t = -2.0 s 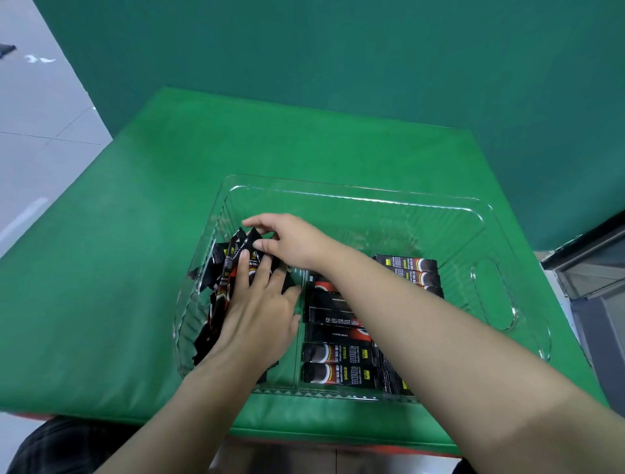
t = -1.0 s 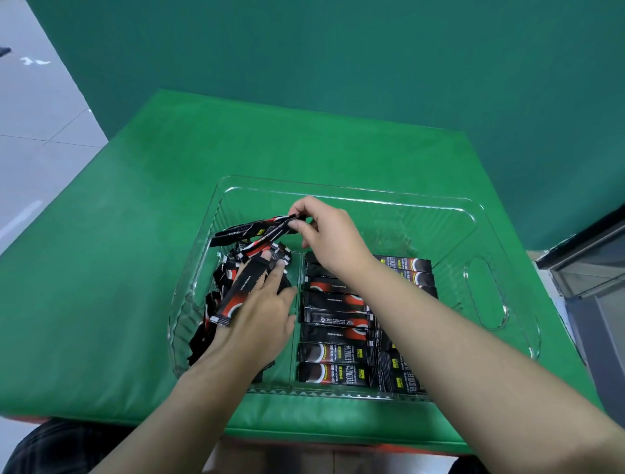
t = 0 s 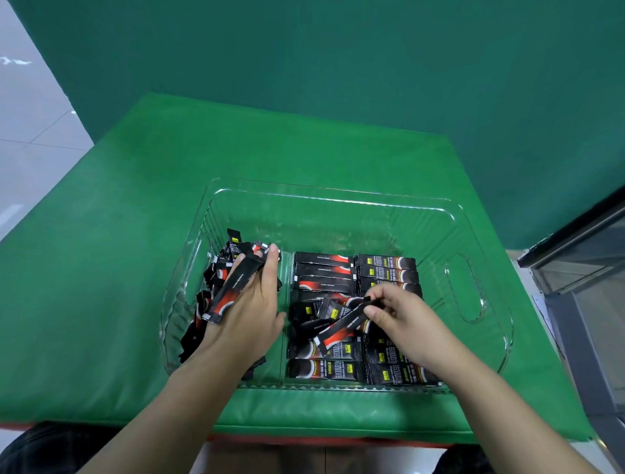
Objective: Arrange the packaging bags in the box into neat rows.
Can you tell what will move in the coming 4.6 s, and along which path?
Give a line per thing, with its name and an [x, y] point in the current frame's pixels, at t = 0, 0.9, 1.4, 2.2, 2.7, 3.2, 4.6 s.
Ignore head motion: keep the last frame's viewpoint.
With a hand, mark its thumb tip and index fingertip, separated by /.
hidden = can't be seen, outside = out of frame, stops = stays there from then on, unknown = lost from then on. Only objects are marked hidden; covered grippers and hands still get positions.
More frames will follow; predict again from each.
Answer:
black sachet with red cup print: [233, 288] [232, 287] [220, 284] stops
black sachet with red cup print: [344, 326] [333, 264] [329, 272] [323, 286] stops
black sachet with yellow label: [337, 310] [324, 354] [324, 354] [315, 356] [316, 352] [344, 281] [332, 324]
black sachet with red cup print: hidden [301, 340] [301, 340] [301, 340] [301, 340] [301, 340] [314, 337]
left hand: [281, 303]/[263, 237] [283, 304]/[268, 239] [276, 326]/[270, 254] [292, 295]/[279, 246] [284, 303]/[273, 256] [291, 294]/[278, 246] [286, 303]/[273, 255]
right hand: [362, 307]/[365, 309] [357, 260]/[356, 262] [278, 258]/[280, 261] [311, 363]/[301, 331] [312, 353]/[307, 340] [333, 287]/[339, 289] [325, 341]/[335, 321]

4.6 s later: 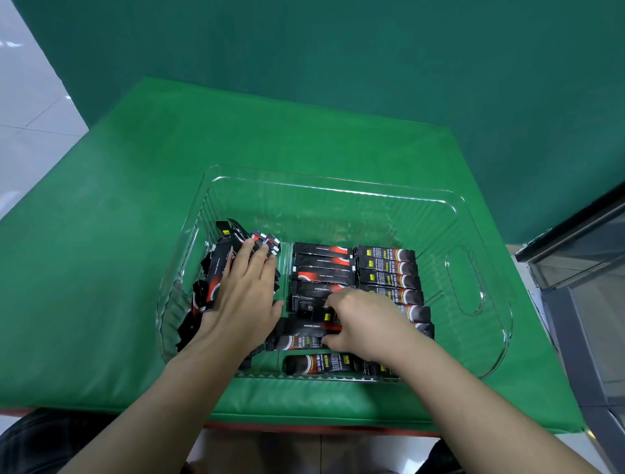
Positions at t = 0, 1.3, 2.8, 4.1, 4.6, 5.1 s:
black sachet with yellow label: [330, 315] [314, 338] [317, 345] [310, 337] stops
black sachet with red cup print: [312, 327] hidden hidden hidden hidden [320, 316]
left hand: [284, 293]/[272, 245] [292, 284]/[277, 236] [278, 306]/[267, 259] [281, 298]/[269, 251] [271, 319]/[262, 272] [292, 293]/[273, 250]
right hand: [323, 332]/[333, 312] [300, 343]/[308, 326] [302, 357]/[313, 329] [304, 340]/[298, 316] [282, 303]/[276, 285] [218, 241]/[233, 246]

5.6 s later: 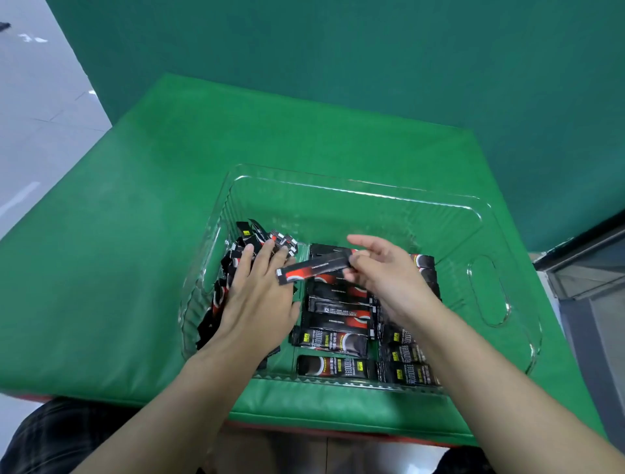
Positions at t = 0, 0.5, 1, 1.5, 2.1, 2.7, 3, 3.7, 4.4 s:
black sachet with red cup print: [314, 267] [349, 334] [333, 365] [330, 365] [332, 366] [329, 365] [336, 368] stops
left hand: [299, 297]/[285, 264] [304, 296]/[292, 250] [297, 300]/[286, 257] [294, 305]/[281, 261] stops
right hand: [349, 261]/[345, 244] [384, 342]/[375, 346] [337, 362]/[333, 345] [330, 361]/[333, 342] [331, 362]/[339, 341] [325, 367]/[332, 344] [319, 339]/[318, 319] [315, 340]/[317, 325] [315, 337]/[313, 323]

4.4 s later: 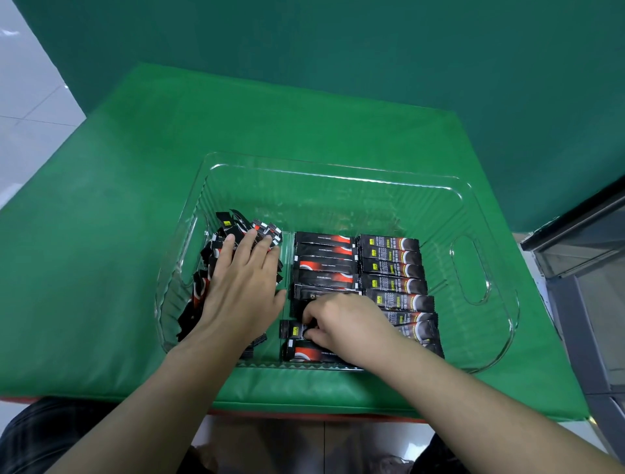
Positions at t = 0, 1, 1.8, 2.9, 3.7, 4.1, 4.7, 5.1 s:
black sachet with yellow label: hidden hidden [274, 247] [318, 224] hidden hidden [315, 237] [315, 237]
black sachet with red cup print: hidden hidden hidden hidden [263, 242] [261, 242] [322, 221] [319, 253]
left hand: [280, 293]/[267, 251] [285, 287]/[270, 245] [280, 287]/[270, 245] [274, 298]/[266, 261] [273, 297]/[266, 271] [273, 297]/[264, 277] [276, 297]/[270, 269] [274, 299]/[268, 269]
right hand: [301, 324]/[299, 310] [332, 306]/[329, 297] [277, 251]/[278, 241] [337, 222]/[337, 224] [257, 248]/[259, 235] [250, 250]/[260, 242] [311, 231]/[328, 223] [313, 255]/[317, 232]

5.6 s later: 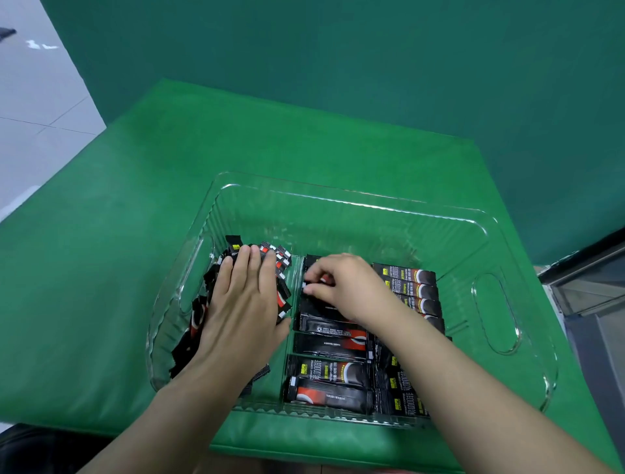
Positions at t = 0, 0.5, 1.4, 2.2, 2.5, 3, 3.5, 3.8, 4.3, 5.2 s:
black sachet with yellow label: hidden [284, 275] [325, 293] stops
black sachet with yellow label: hidden hidden [323, 264] [323, 264] [323, 263] [319, 263] [330, 309] stops
left hand: [281, 329]/[261, 258] [282, 331]/[263, 251] [281, 331]/[262, 278] [280, 331]/[261, 278] [282, 328]/[263, 275] [281, 331]/[263, 278] [284, 325]/[265, 273] [283, 327]/[264, 273] [283, 327]/[265, 276] [278, 329]/[257, 261]
right hand: [302, 286]/[305, 278] [289, 281]/[292, 284] [321, 305]/[331, 291] [331, 290]/[338, 284] [330, 268]/[336, 260] [331, 263]/[328, 252] [344, 299]/[338, 296] [330, 312]/[324, 295] [321, 306]/[316, 296] [287, 283]/[284, 279]

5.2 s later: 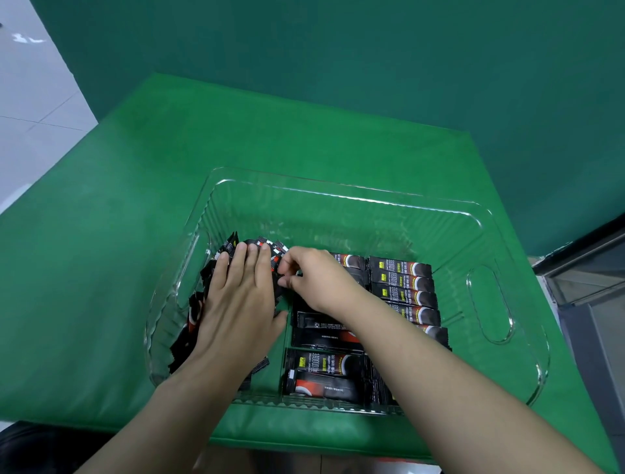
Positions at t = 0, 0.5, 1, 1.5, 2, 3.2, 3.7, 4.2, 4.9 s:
black sachet with red cup print: [281, 281] [284, 279] [291, 297] [323, 328] [319, 325] [324, 323] stops
black sachet with red cup print: hidden hidden hidden hidden hidden [310, 292] [323, 340] [320, 338] [328, 340]
left hand: [276, 323]/[253, 256] [273, 293]/[262, 239] [276, 292]/[269, 244] [281, 290]/[271, 244] [283, 291]/[272, 244] [281, 292]/[259, 233] [283, 292]/[261, 234] [283, 293]/[261, 234] [273, 305]/[257, 245]
right hand: [284, 278]/[281, 274] [301, 260]/[302, 260] [314, 289]/[318, 292] [348, 315]/[349, 316] [323, 324]/[323, 302] [334, 277]/[324, 278] [340, 332]/[345, 313] [314, 339]/[314, 314] [283, 266]/[285, 268]

